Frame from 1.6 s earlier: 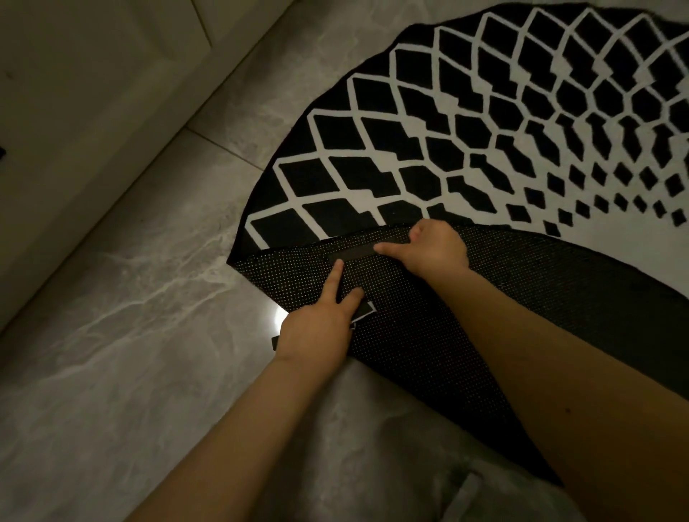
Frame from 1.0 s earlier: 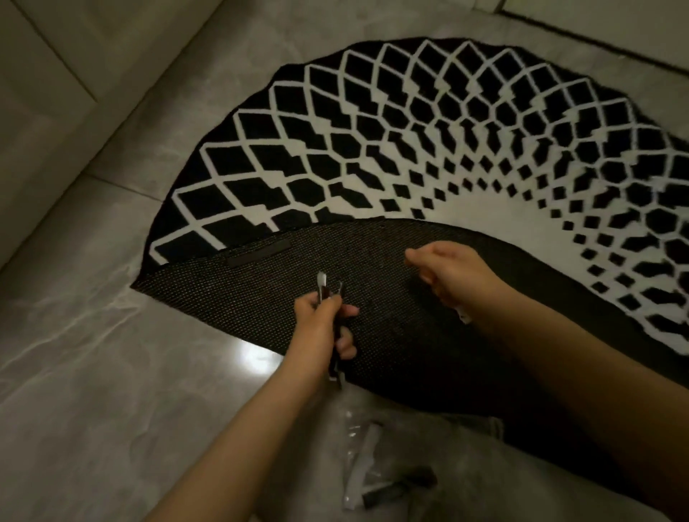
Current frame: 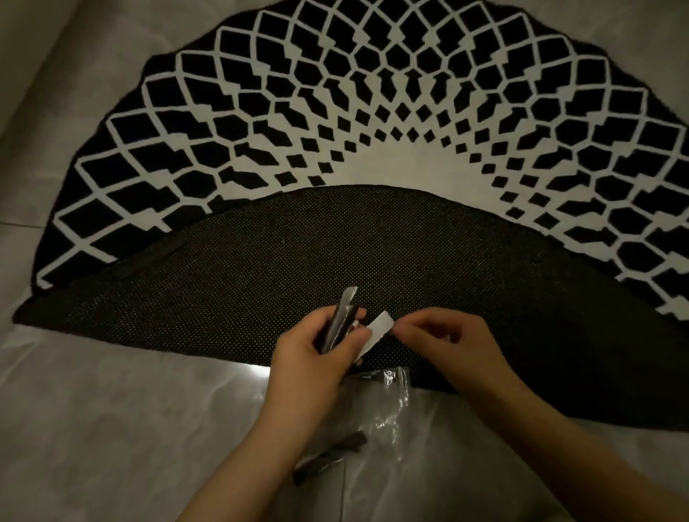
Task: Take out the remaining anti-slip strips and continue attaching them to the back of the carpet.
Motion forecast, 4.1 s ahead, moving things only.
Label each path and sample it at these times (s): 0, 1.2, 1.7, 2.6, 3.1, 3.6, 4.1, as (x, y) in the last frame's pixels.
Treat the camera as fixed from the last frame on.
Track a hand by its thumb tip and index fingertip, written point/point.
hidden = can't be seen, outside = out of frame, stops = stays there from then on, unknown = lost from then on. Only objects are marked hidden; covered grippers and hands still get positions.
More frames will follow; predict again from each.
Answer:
bunch of black anti-slip strips with white backing: (340, 323) (351, 355) (339, 358) (251, 325) (245, 319) (287, 327) (251, 302)
black anti-slip strip: (372, 335) (393, 380) (411, 414) (316, 324) (314, 315) (348, 308) (325, 303)
white backing paper scraps: hidden hidden hidden (477, 321) (468, 353) (446, 378) (418, 356)
left hand: (368, 327)/(368, 309) (386, 351)/(393, 354) (384, 352)/(379, 376) (267, 307)/(275, 329) (260, 297)/(275, 305) (321, 330)/(326, 332) (273, 295)/(276, 293)
right hand: (389, 327)/(387, 332) (392, 325)/(390, 320) (391, 350)/(392, 348) (464, 293)/(457, 297) (454, 317)/(428, 315) (379, 294)/(375, 306) (364, 296)/(368, 299)

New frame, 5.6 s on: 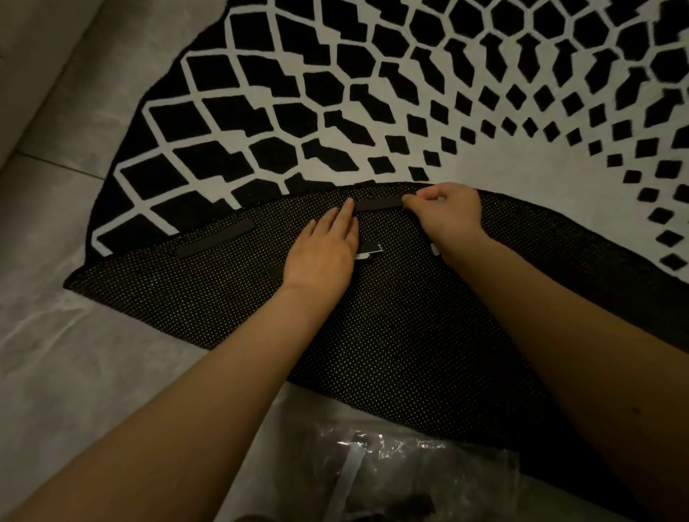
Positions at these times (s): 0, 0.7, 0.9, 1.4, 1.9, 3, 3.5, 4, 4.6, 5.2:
bunch of black anti-slip strips with white backing: (364, 251) (367, 250) (365, 250) (375, 241) (444, 353) (479, 429) (462, 419) (480, 421) (445, 357) (466, 360)
black anti-slip strip: hidden hidden hidden hidden (451, 378) (522, 495) (524, 478) (543, 492) (528, 440) (544, 434)
white backing paper scraps: (435, 249) hidden hidden hidden hidden (594, 467) (602, 490) (602, 492) (616, 513) outside
left hand: (345, 244)/(357, 201) (349, 247)/(369, 204) (344, 247)/(367, 204) (360, 248)/(362, 207) (455, 324)/(460, 322) (512, 416)/(525, 415) (496, 394)/(501, 424) (510, 428)/(514, 456) (452, 368)/(459, 407) (478, 364)/(481, 396)
right hand: (403, 194)/(410, 193) (393, 226)/(384, 190) (390, 235)/(371, 194) (453, 234)/(456, 191) (551, 389)/(544, 356) (534, 428)/(531, 425) (544, 442)/(536, 435) (541, 450)/(529, 446) (586, 493)/(596, 500) (598, 417)/(613, 429)

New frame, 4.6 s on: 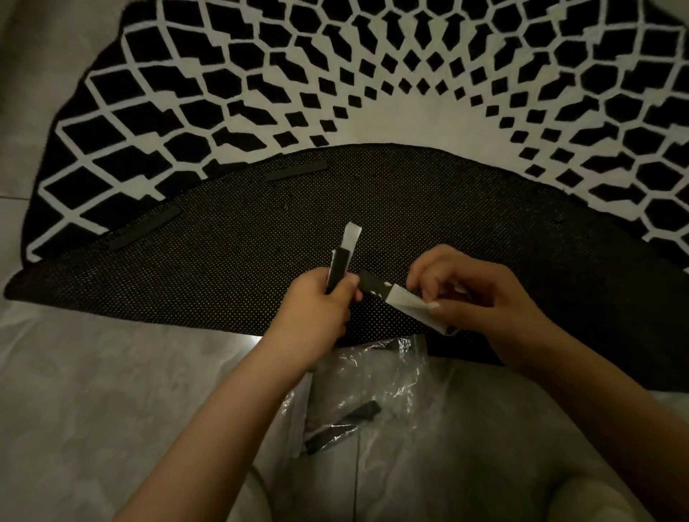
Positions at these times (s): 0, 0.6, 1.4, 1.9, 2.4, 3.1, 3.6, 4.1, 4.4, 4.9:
bunch of black anti-slip strips with white backing: (340, 264) (352, 258) (300, 262) (279, 257) (306, 253) (409, 221) (507, 226) (510, 223) stops
black anti-slip strip: (398, 298) (415, 295) (360, 276) (349, 260) (377, 273) (504, 187) (521, 186) (517, 192) (514, 192) (523, 197)
white backing paper scraps: (465, 330) (476, 341) (476, 332) (496, 323) (489, 355) (583, 258) (598, 231) (595, 238) (594, 252) (592, 279)
left hand: (351, 273)/(356, 298) (363, 260)/(369, 283) (310, 262)/(317, 276) (293, 249)/(308, 265) (326, 245)/(333, 256) (430, 219)/(431, 229) (495, 212)/(507, 179) (494, 216)/(507, 188) (494, 215)/(505, 189) (488, 218)/(497, 191)
right hand: (424, 308)/(426, 308) (445, 269)/(453, 272) (444, 266)/(433, 280) (468, 246)/(475, 277) (414, 281)/(432, 299) (532, 186)/(540, 208) (538, 183)/(543, 196) (532, 196)/(543, 209) (530, 189)/(529, 173) (555, 239)/(552, 198)

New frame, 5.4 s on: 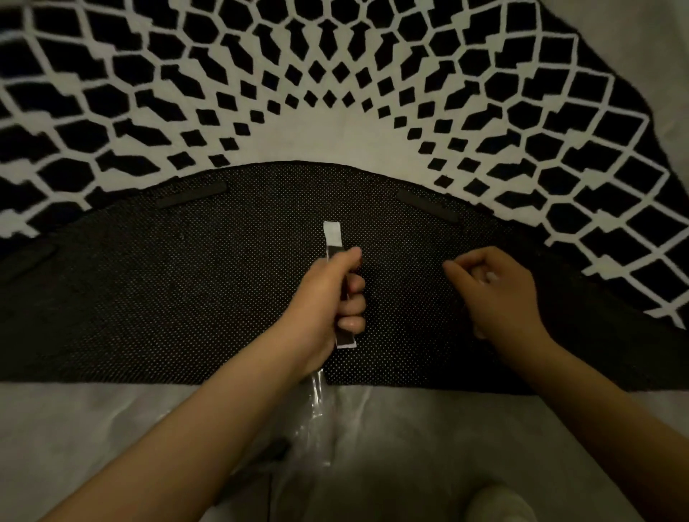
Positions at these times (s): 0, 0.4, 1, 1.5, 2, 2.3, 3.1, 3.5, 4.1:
bunch of black anti-slip strips with white backing: (340, 285) (324, 326) (256, 339) (280, 341) (259, 356) (253, 332) (153, 324) (200, 298) (350, 282)
black anti-slip strip: hidden (340, 274) (350, 303) (333, 357) (309, 330) (310, 328) (210, 289) (275, 306) (428, 309)
white backing paper scraps: (480, 332) (441, 361) (431, 340) hidden hidden hidden (421, 303) (433, 352) (497, 396)
left hand: (357, 253)/(356, 263) (339, 303)/(361, 295) (277, 322)/(298, 328) (310, 325)/(324, 341) (300, 318)/(305, 329) (285, 313)/(302, 319) (169, 295)/(171, 309) (221, 278)/(234, 292) (376, 266)/(392, 273)
right hand: (443, 260)/(449, 270) (383, 271)/(373, 267) (381, 257)/(373, 258) (314, 313)/(317, 293) (308, 317)/(306, 308) (313, 319)/(312, 300) (411, 249)/(392, 258) (392, 287)/(414, 312) (436, 314)/(440, 342)

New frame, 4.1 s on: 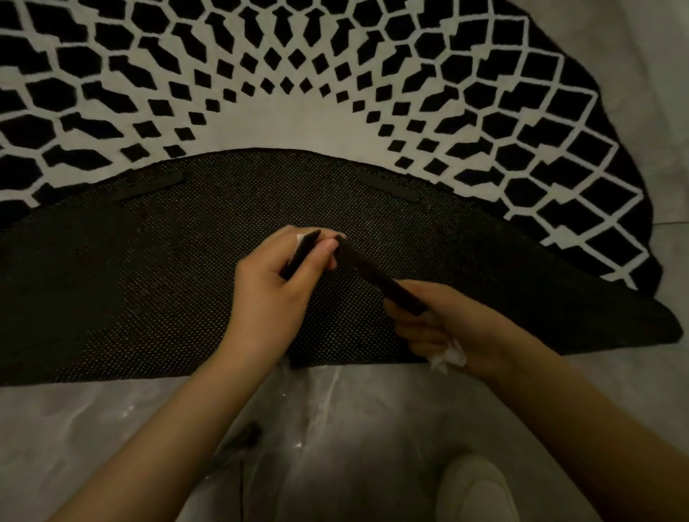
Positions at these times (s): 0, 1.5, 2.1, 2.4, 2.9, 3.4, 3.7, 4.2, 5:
bunch of black anti-slip strips with white backing: (300, 255) hidden hidden hidden (484, 303) (482, 300) (488, 295) (318, 230) (321, 267)
black anti-slip strip: (379, 278) (566, 277) (569, 279) (560, 276) (565, 281) (571, 278) (571, 280) (563, 279) (563, 279)
white backing paper scraps: (448, 356) (585, 288) hidden hidden hidden hidden hidden hidden hidden
left hand: (326, 239)/(341, 244) (521, 307)/(524, 288) (520, 302)/(520, 285) (507, 307)/(510, 287) (474, 304)/(485, 280) (467, 302)/(478, 276) (474, 296)/(480, 278) (313, 233)/(307, 228) (314, 269)/(313, 255)
right hand: (388, 282)/(394, 310) (564, 279)/(567, 286) (566, 322)/(575, 296) (549, 293)/(567, 265) (565, 298)/(585, 290) (542, 296)/(550, 270) (555, 300)/(579, 318) (583, 305)/(593, 315) (571, 300)/(579, 318)

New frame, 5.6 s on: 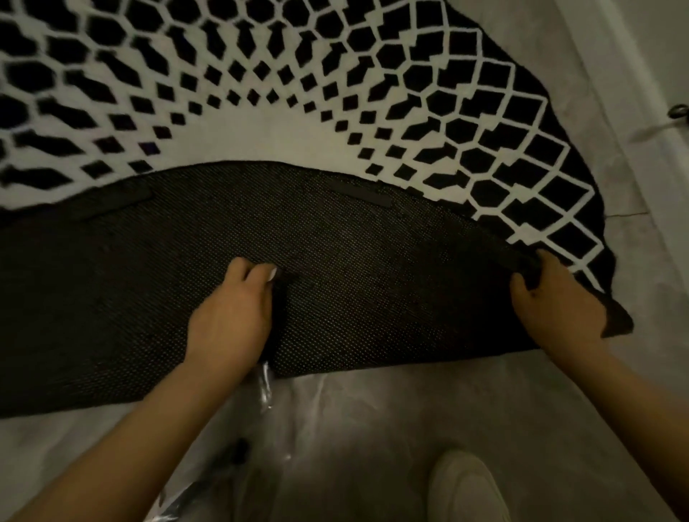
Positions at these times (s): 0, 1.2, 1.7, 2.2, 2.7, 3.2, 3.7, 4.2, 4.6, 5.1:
round black-and-white patterned carpet: (256, 161) (256, 161) (256, 161) (256, 161) (258, 158) (243, 94) (235, 93) (230, 97) (227, 98) (189, 118)
bunch of black anti-slip strips with white backing: (272, 274) hidden hidden hidden (103, 348) (80, 208) (231, 396) (312, 407) (270, 281) (173, 317)
white backing paper scraps: hidden hidden (580, 345) (504, 298) (402, 353) (387, 325) (372, 297) (403, 323) (394, 339) (340, 363)
clear plastic bag with spare strips: (221, 447) (221, 447) (221, 447) (221, 447) (221, 447) (221, 447) (200, 470) outside stops

